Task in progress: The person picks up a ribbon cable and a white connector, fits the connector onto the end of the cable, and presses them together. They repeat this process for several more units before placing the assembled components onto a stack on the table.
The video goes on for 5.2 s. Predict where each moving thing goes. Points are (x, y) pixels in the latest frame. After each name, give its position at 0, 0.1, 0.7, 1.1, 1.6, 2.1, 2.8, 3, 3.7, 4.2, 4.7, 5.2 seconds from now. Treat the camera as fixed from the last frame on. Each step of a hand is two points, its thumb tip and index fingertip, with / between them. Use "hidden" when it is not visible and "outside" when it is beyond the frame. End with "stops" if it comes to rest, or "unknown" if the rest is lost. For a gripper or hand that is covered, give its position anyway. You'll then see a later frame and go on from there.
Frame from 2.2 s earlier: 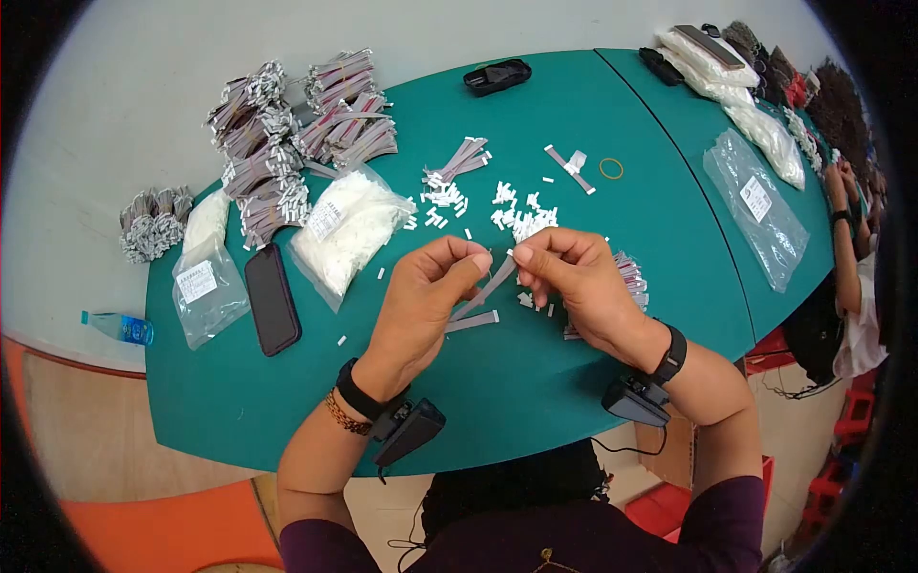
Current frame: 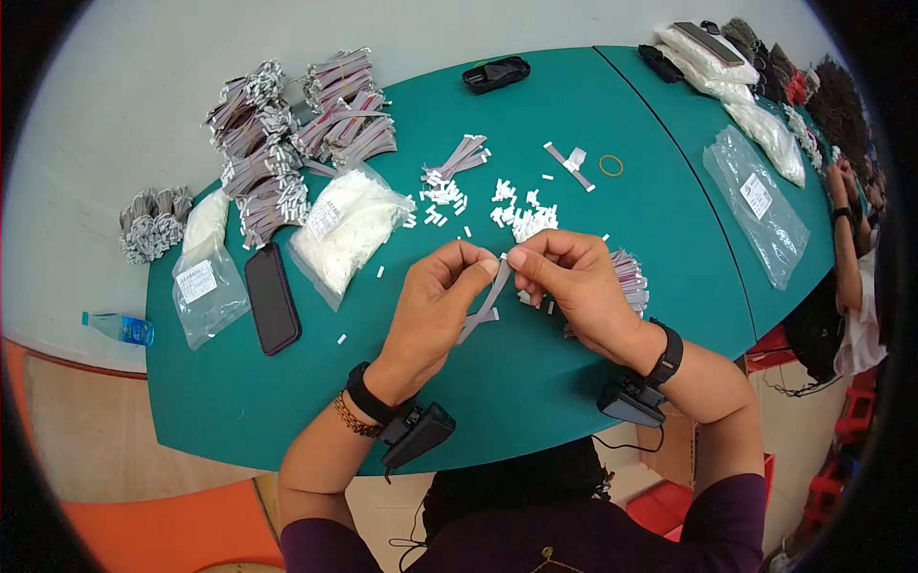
grey ribbon cable: (489, 301) (489, 301) (492, 310) (489, 305) (492, 302) (490, 295) (498, 270) (508, 261) (494, 282) (496, 287) (499, 286) hidden
small white connector: (503, 256) (503, 256) (504, 259) (500, 263) (503, 264) (502, 265) (494, 252) (497, 249) (488, 280) hidden hidden hidden
right hand: (515, 255)/(511, 265) (514, 256)/(511, 266) (515, 266)/(512, 269) (512, 267)/(510, 273) (514, 269)/(516, 274) (516, 273)/(520, 269) (506, 275)/(494, 280) (510, 274)/(510, 297) (508, 286)/(515, 307) (507, 294)/(517, 319) stops

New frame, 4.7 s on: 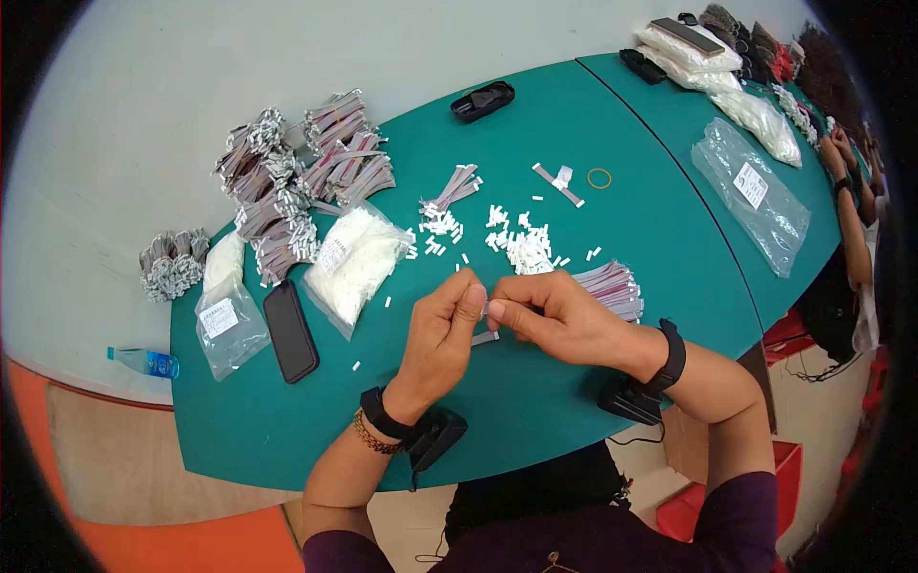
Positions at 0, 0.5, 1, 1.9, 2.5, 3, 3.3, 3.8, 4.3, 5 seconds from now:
grey ribbon cable: (485, 308) hidden hidden (501, 246) (515, 276) (486, 285) (484, 285) (507, 320) (507, 322) (504, 310)
left hand: (479, 287)/(474, 315) (481, 288)/(471, 314) (482, 289)/(471, 311) (485, 296)/(489, 298) (502, 305)/(502, 265) (485, 295)/(492, 295) (481, 290)/(492, 293) (483, 288)/(495, 283) (480, 292)/(491, 281) (475, 280)/(489, 277)
right hand: (497, 313)/(510, 331) (491, 315)/(507, 333) (491, 312)/(506, 333) (547, 211)/(525, 209) (516, 264)/(500, 281) (498, 308)/(490, 318) (501, 303)/(486, 311) (500, 299)/(484, 313) (501, 298)/(489, 314) (500, 289)/(485, 304)

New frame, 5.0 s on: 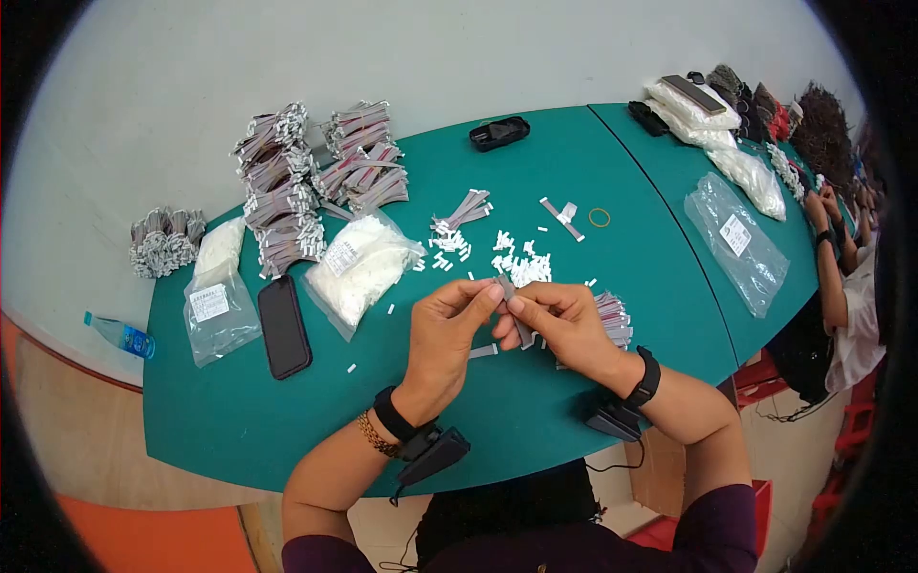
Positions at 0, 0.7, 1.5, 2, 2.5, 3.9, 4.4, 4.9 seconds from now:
left hand: (496, 290)/(506, 290) (492, 286)/(503, 292) (498, 291)/(504, 284) (495, 285)/(505, 282) (502, 293)/(509, 284) (504, 291)/(511, 283) (519, 320)/(517, 311) (514, 333)/(522, 318)
right hand: (517, 301)/(499, 314) (518, 298)/(501, 314) (516, 302)/(500, 313) (516, 306)/(500, 313) (513, 302)/(498, 307) (516, 301)/(507, 307) (528, 280)/(520, 292) (527, 285)/(520, 299)

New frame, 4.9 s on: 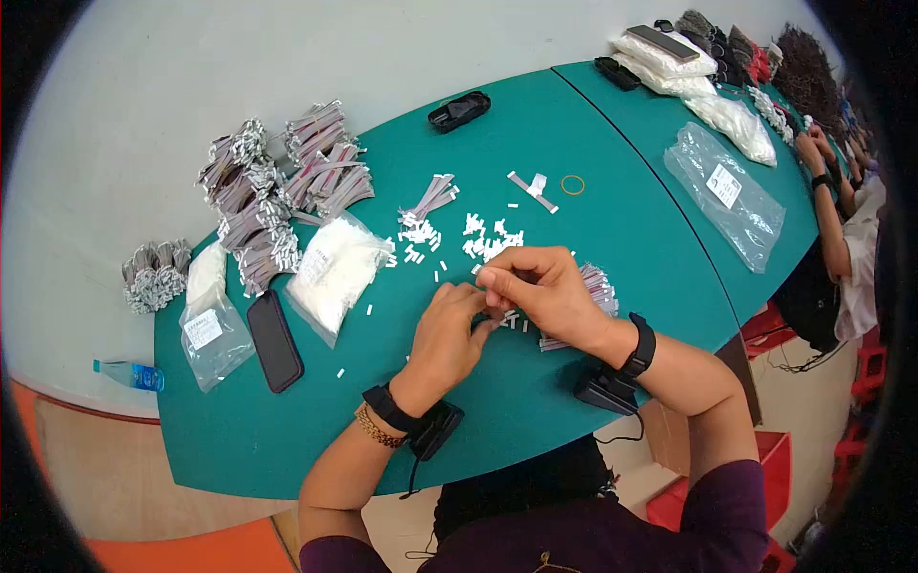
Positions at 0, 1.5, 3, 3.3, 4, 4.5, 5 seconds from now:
left hand: (490, 320)/(496, 305) (449, 283)/(461, 267) (454, 288)/(469, 275) stops
right hand: (488, 275)/(484, 290) (480, 285)/(479, 298) (478, 293)/(479, 306) stops

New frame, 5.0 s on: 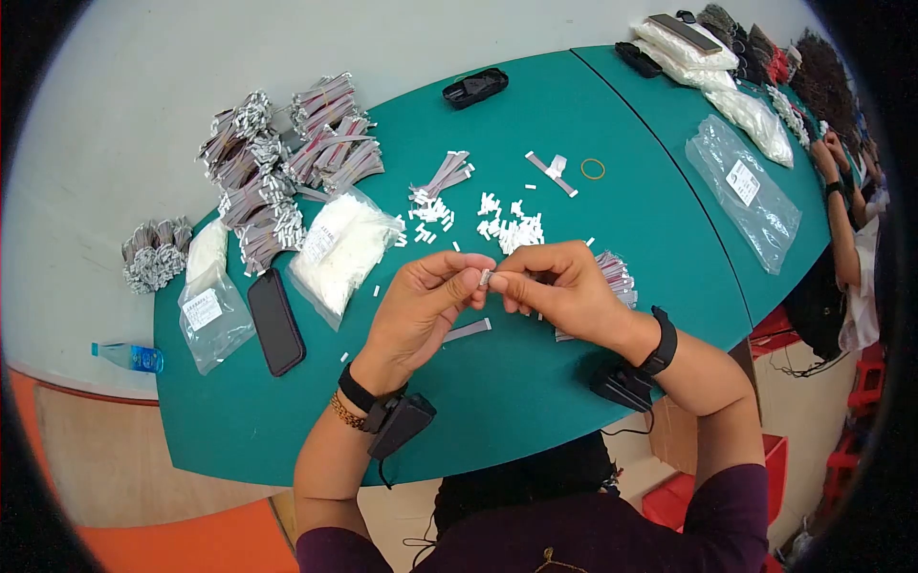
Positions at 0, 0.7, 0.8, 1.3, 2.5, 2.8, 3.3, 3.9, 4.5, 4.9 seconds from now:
grey ribbon cable: (489, 279) (491, 278) (491, 278) hidden hidden (492, 277) (489, 280) (478, 272) (468, 264) (451, 332)
small white connector: (483, 278) (486, 277) (486, 277) (490, 272) (488, 273) (487, 275) (482, 278) hidden hidden (424, 318)
left hand: (472, 275)/(490, 263) (476, 277)/(489, 264) (476, 277)/(488, 265) (485, 276)/(492, 262) (483, 276)/(491, 261) (483, 277)/(487, 263) (476, 268)/(476, 291) (487, 277)/(481, 303) (439, 249)/(431, 280) (443, 242)/(433, 276)
right hand: (498, 282)/(498, 296) (498, 280)/(504, 300) (499, 280)/(505, 300) (498, 280)/(512, 300) (493, 281)/(503, 300) (497, 283)/(501, 300) (496, 285)/(506, 303) (495, 295)/(503, 315) (501, 275)/(508, 292) (490, 340)/(485, 329)

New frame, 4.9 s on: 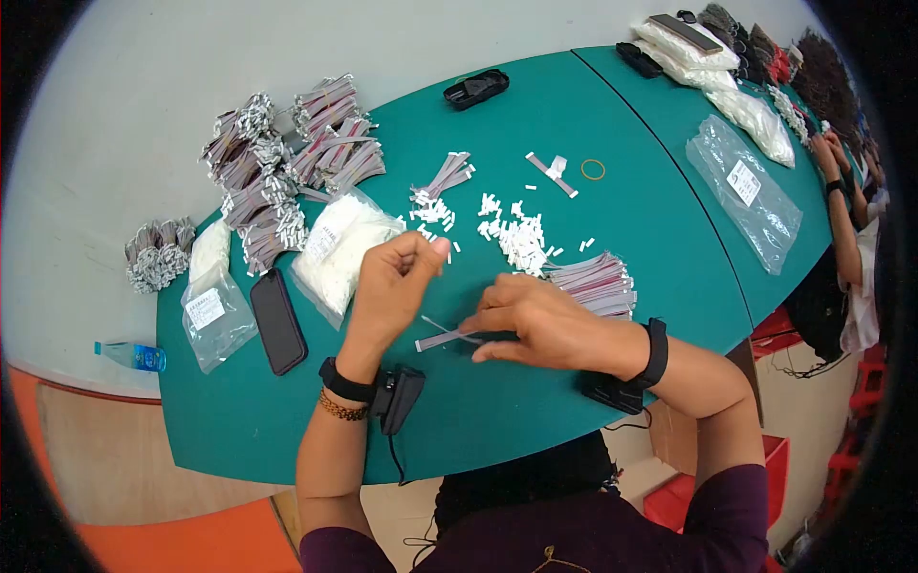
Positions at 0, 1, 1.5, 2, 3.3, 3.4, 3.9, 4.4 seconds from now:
grey ribbon cable: (452, 332) (472, 354) stops
small white connector: (425, 318) (494, 353) stops
grey ribbon cable: hidden hidden (559, 244) (548, 272) (506, 296) (505, 296) (502, 300) (497, 300)
left hand: (442, 242)/(433, 276) (506, 308)/(508, 298) (514, 311)/(513, 293) (516, 303)/(512, 288) (478, 267)/(487, 260) (475, 266)/(486, 260) (478, 269)/(485, 261) (474, 269)/(477, 261)
right hand: (489, 340)/(484, 329) (581, 263)/(580, 264) (581, 236)/(580, 235) (542, 243)/(549, 253) (493, 273)/(489, 285) (493, 274)/(488, 286) (491, 279)/(489, 291) (488, 286)/(486, 297)

